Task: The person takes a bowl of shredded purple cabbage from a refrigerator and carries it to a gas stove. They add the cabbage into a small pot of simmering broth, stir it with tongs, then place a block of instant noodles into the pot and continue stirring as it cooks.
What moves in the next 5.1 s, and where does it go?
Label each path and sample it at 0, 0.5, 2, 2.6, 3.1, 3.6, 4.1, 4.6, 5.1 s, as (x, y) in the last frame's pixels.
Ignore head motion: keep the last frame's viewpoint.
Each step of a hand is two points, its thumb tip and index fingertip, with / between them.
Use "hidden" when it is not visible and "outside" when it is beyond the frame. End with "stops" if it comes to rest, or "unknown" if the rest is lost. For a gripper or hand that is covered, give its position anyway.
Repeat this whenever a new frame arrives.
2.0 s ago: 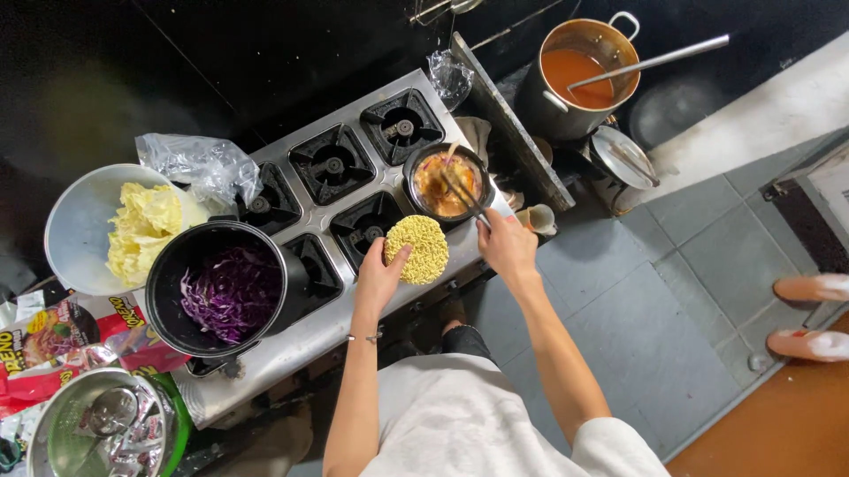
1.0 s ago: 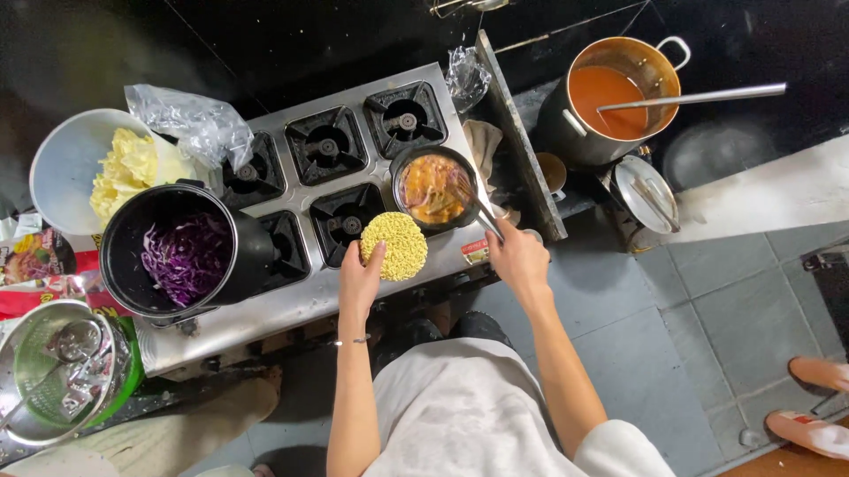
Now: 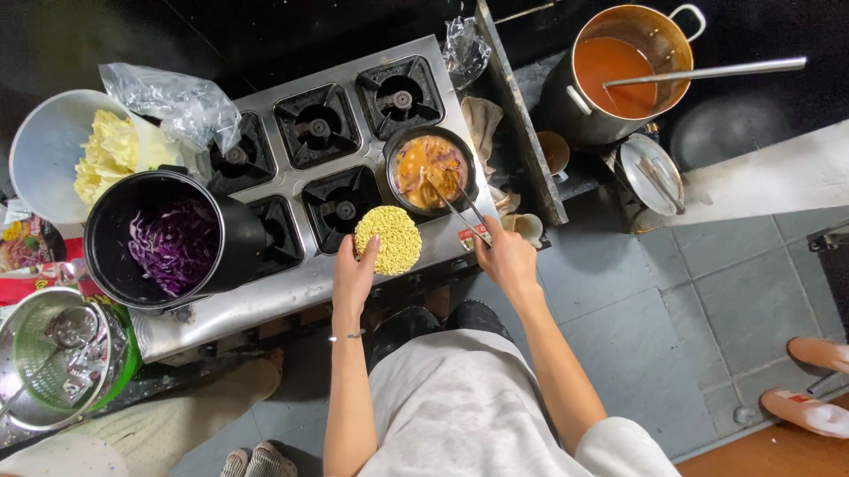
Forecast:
metal tongs: (463, 215) (467, 212) (464, 218) (460, 215) (463, 193) (464, 220) (467, 201) (462, 190) (456, 213)
round instant noodle block: (387, 240) (386, 234) (362, 234) (363, 230) stops
left hand: (376, 236)/(372, 241) (374, 230)/(369, 237) (349, 231)/(343, 240) (351, 227)/(347, 235) (352, 224)/(347, 229) stops
right hand: (475, 238)/(485, 219) (481, 235)/(485, 223) (479, 251)/(481, 232) (475, 237)/(479, 214) (471, 215)/(477, 200) (478, 238)/(483, 220) (470, 218)/(477, 215) (475, 214)/(479, 202) (473, 232)/(480, 213)

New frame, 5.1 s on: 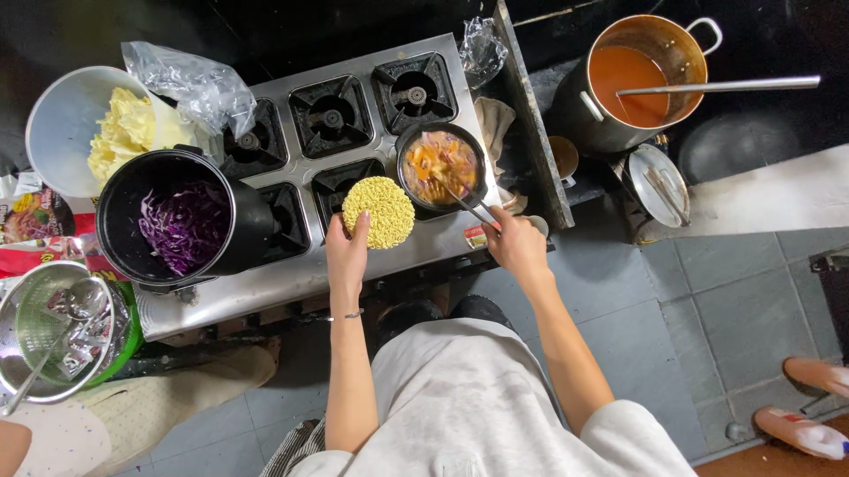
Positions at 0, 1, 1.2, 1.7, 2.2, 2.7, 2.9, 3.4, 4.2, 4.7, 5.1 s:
metal tongs: (470, 207) (461, 195) (460, 193) (463, 205) (486, 212) (471, 214) (452, 224) (509, 167) (478, 169) (494, 174) (475, 189)
round instant noodle block: (378, 212) (364, 216) (365, 215) (367, 214) (376, 203) (380, 198) (393, 199) (473, 130) (439, 147) (464, 153) (457, 158)
left hand: (365, 213)/(362, 215) (348, 218)/(346, 219) (349, 217)/(347, 218) (349, 217)/(351, 216) (352, 215)/(348, 212) (355, 214)/(353, 208) (365, 209)/(363, 203) (365, 206)/(365, 198) (337, 221)/(342, 212) (339, 213)/(346, 203) (347, 204)/(353, 196)
right hand: (486, 226)/(494, 208) (478, 221)/(481, 208) (476, 221)/(480, 207) (480, 225)/(483, 206) (502, 241)/(508, 215) (501, 247)/(498, 232) (489, 250)/(477, 245) (527, 203)/(529, 180) (502, 191)/(501, 169) (523, 194)/(520, 190) (501, 206)/(496, 211)

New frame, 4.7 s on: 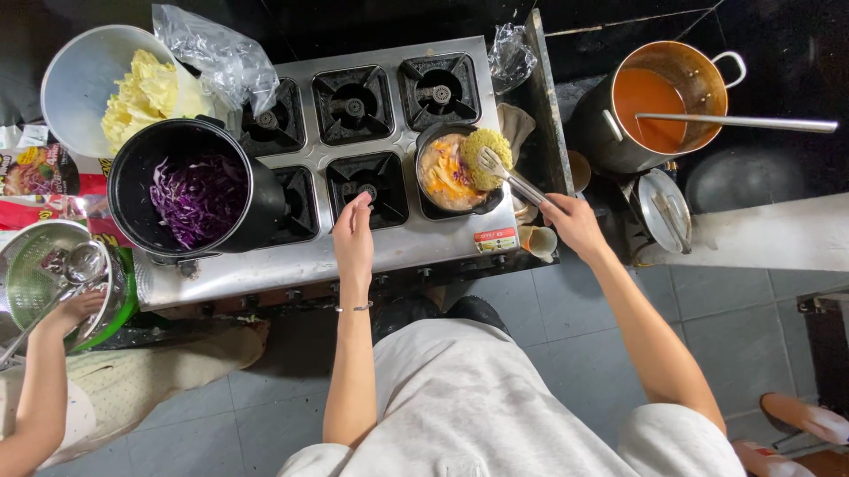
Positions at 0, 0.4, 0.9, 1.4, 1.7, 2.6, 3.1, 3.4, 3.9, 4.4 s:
metal tongs: (516, 182) (494, 195) (526, 187) (516, 183) (502, 181) (470, 215) (502, 201) (508, 201) (528, 218) (532, 238)
left hand: (361, 203)/(367, 194) (368, 196)/(374, 188) (362, 197)/(369, 189) (365, 196)/(372, 189) (370, 194)/(377, 187) (356, 198)/(365, 191) (358, 197)/(367, 189) (414, 233)/(425, 246) (474, 265)/(475, 277) (485, 256)/(480, 261)
right hand: (543, 204)/(540, 201) (519, 214)/(512, 219) (543, 214)/(545, 204) (531, 212)/(532, 207) (512, 213)/(521, 214) (483, 242)/(494, 218) (508, 230)/(514, 210) (518, 231)/(528, 208) (534, 250)/(546, 231) (536, 276)/(551, 257)

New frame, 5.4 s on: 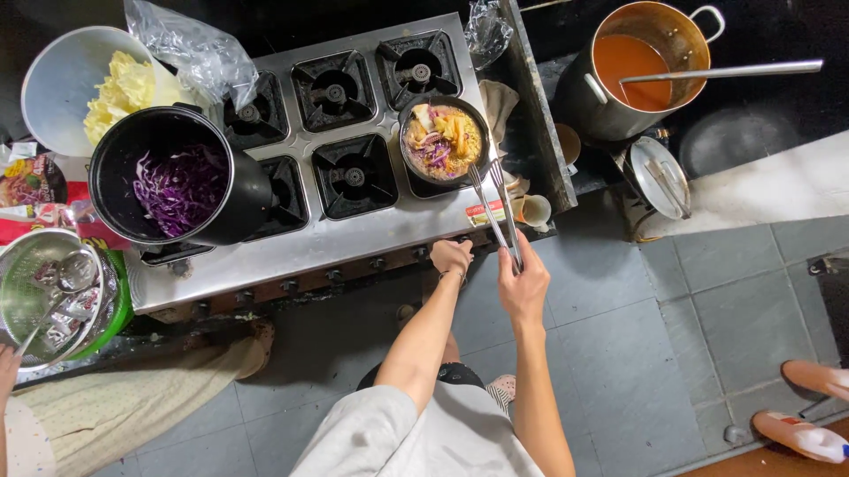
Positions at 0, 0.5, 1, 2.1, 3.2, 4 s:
metal tongs: (496, 212) (490, 208) (458, 176) (466, 169) (448, 181) (434, 181)
left hand: (467, 239)/(461, 250) (466, 242)/(462, 253) (424, 218)/(430, 219) (349, 151)/(359, 144) (356, 153)/(368, 147) (348, 153)/(361, 148)
right hand: (504, 248)/(517, 227) (496, 242)/(511, 222) (459, 184)/(469, 163) (469, 192)/(472, 168) (468, 211)/(469, 189) (441, 199)/(448, 174)

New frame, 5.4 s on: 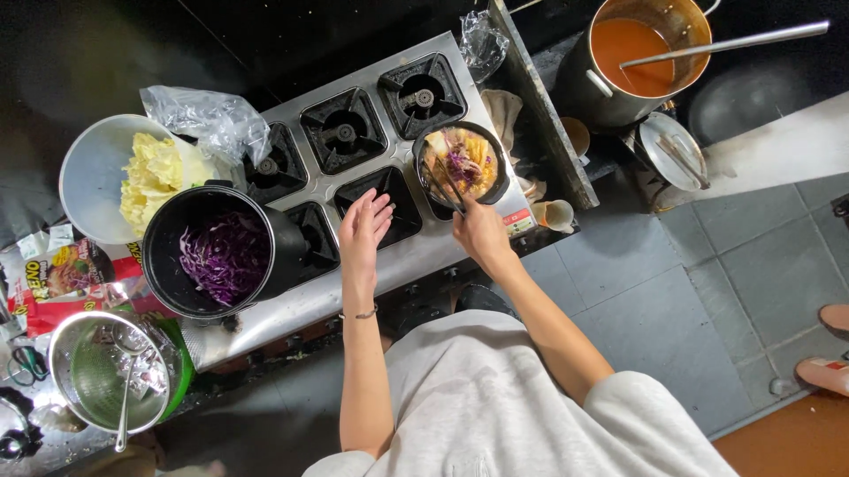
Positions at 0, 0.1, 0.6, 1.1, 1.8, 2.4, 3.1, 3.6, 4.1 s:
metal tongs: (446, 186) (447, 183) (473, 180) (456, 207) (444, 169) (468, 182) (458, 177) (450, 166) (474, 184)
right hand: (456, 213)/(463, 207) (454, 212)/(463, 207) (487, 208)/(489, 200) (471, 222)/(477, 202) (461, 190)/(458, 164) (485, 208)/(485, 190) (467, 209)/(469, 179) (462, 198)/(470, 192) (484, 213)/(488, 195)

